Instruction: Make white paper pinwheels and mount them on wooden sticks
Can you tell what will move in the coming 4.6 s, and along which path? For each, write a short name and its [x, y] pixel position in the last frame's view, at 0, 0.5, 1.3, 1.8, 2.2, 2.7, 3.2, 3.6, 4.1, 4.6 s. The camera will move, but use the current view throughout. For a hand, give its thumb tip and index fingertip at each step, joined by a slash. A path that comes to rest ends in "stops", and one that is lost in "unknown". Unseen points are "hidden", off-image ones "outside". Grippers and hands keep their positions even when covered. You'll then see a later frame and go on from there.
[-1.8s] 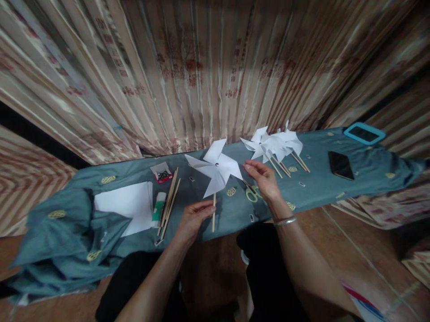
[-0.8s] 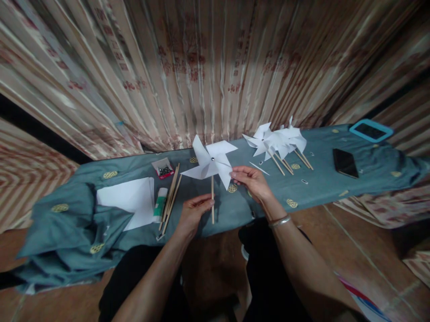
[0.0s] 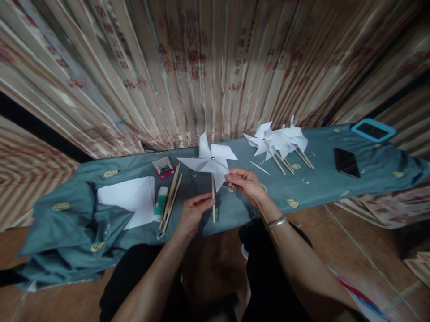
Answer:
right hand: [225, 178]/[227, 174] [216, 182]/[219, 180] [245, 164]/[247, 161] [238, 169]/[240, 166] [234, 172]/[235, 168] [228, 176]/[230, 172] [225, 179]/[227, 174] [218, 182]/[222, 178] [222, 177]/[224, 178] [237, 167]/[239, 163]

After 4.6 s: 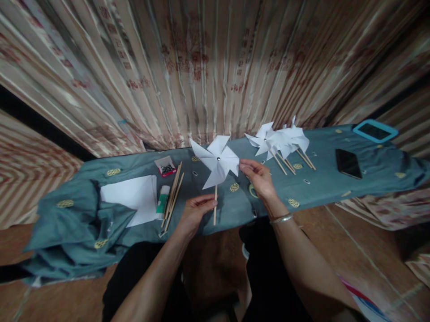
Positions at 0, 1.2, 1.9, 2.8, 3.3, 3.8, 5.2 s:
right hand: [239, 166]/[240, 162] [226, 176]/[227, 173] [217, 180]/[220, 180] [243, 162]/[244, 163] [238, 167]/[240, 163] [233, 171]/[237, 167] [213, 179]/[220, 185]

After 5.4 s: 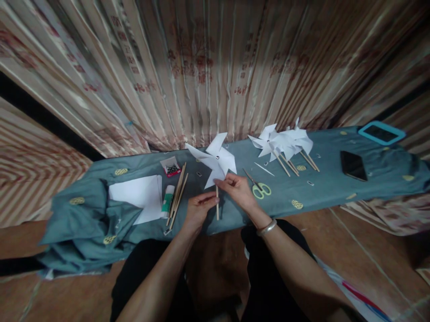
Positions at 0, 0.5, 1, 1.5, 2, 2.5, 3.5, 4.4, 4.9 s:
white paper pinwheel on a wooden stick: [218, 159] [218, 160] [228, 163] [244, 158] [275, 140] [269, 141] [265, 146] stops
left hand: [222, 199]/[218, 193] [223, 200]/[219, 193] [234, 207]/[229, 198] [235, 208]/[232, 200] [230, 208]/[228, 201] [224, 209]/[222, 203] [154, 220]/[156, 209] [143, 214]/[149, 212] [152, 218]/[152, 213]
right hand: [214, 182]/[222, 188] [215, 195]/[217, 194] [225, 196]/[227, 196] [243, 187]/[245, 188] [281, 161]/[281, 162] [276, 159]/[278, 160] [242, 182]/[239, 183] [199, 216]/[199, 218] [190, 234]/[188, 236]

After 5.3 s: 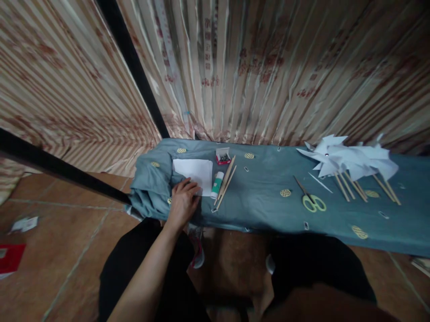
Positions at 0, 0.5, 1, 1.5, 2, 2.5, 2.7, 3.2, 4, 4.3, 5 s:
square sheet of white paper: [195, 174] [193, 173] [192, 173] [192, 174] [265, 166] [273, 177] [272, 196] [263, 179] [258, 192] [254, 190] [251, 190]
left hand: [197, 195]/[201, 189] [180, 191]/[189, 183] [177, 190]/[187, 182] [176, 190]/[186, 181] [204, 184]/[206, 170] [265, 204]/[274, 185] [261, 204]/[270, 199] [258, 182]/[255, 183] [250, 193]/[252, 179] [260, 219]/[267, 203] [257, 223]/[258, 201]

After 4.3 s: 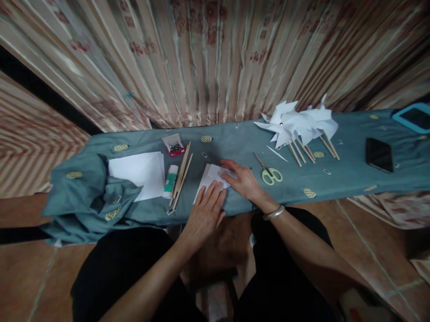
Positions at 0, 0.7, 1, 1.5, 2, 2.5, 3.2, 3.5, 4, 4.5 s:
square sheet of white paper: [212, 181] [211, 180] [211, 181] [217, 180] [215, 181] [233, 173] [227, 183] [229, 193] [220, 189] [219, 184]
left hand: [222, 210]/[226, 192] [221, 213]/[218, 190] [221, 213]/[219, 190] [214, 215]/[214, 193] [203, 225]/[203, 203] [224, 208]/[230, 187] [229, 201]/[233, 202] [225, 210]/[229, 210] [207, 204]/[210, 201] [201, 194]/[203, 191]
right hand: [222, 175]/[219, 162] [218, 173]/[213, 164] [217, 177]/[216, 163] [237, 174]/[240, 158] [239, 176]/[235, 169] [251, 184]/[249, 184] [250, 191]/[233, 182] [249, 190]/[240, 188] [239, 198]/[235, 198] [232, 185]/[232, 187]

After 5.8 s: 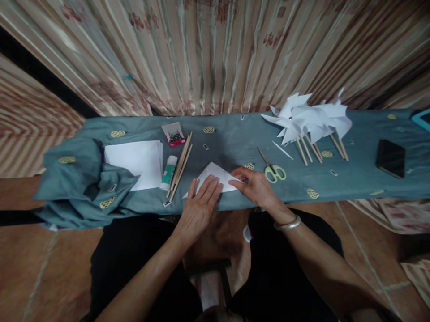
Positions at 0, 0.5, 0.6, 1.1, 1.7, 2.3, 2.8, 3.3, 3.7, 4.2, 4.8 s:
square sheet of white paper: [214, 179] [215, 178] [215, 178] [215, 178] [215, 180] [217, 180] [212, 181] [214, 180] [236, 162] [240, 170] [238, 169]
left hand: [215, 202]/[223, 186] [218, 201]/[220, 183] [218, 201]/[220, 183] [220, 204]/[219, 183] [219, 205]/[219, 183] [200, 215]/[199, 192] [196, 220]/[194, 196] [196, 221]/[195, 197] [194, 207]/[188, 186] [211, 172]/[229, 185] [215, 171]/[229, 189]
right hand: [230, 181]/[230, 177] [230, 179]/[229, 176] [230, 179]/[230, 176] [223, 186]/[228, 170] [221, 189]/[229, 168] [251, 185]/[255, 167] [245, 182]/[242, 175] [245, 179]/[244, 181] [270, 174]/[269, 174] [285, 175]/[280, 174] [281, 172]/[278, 171]

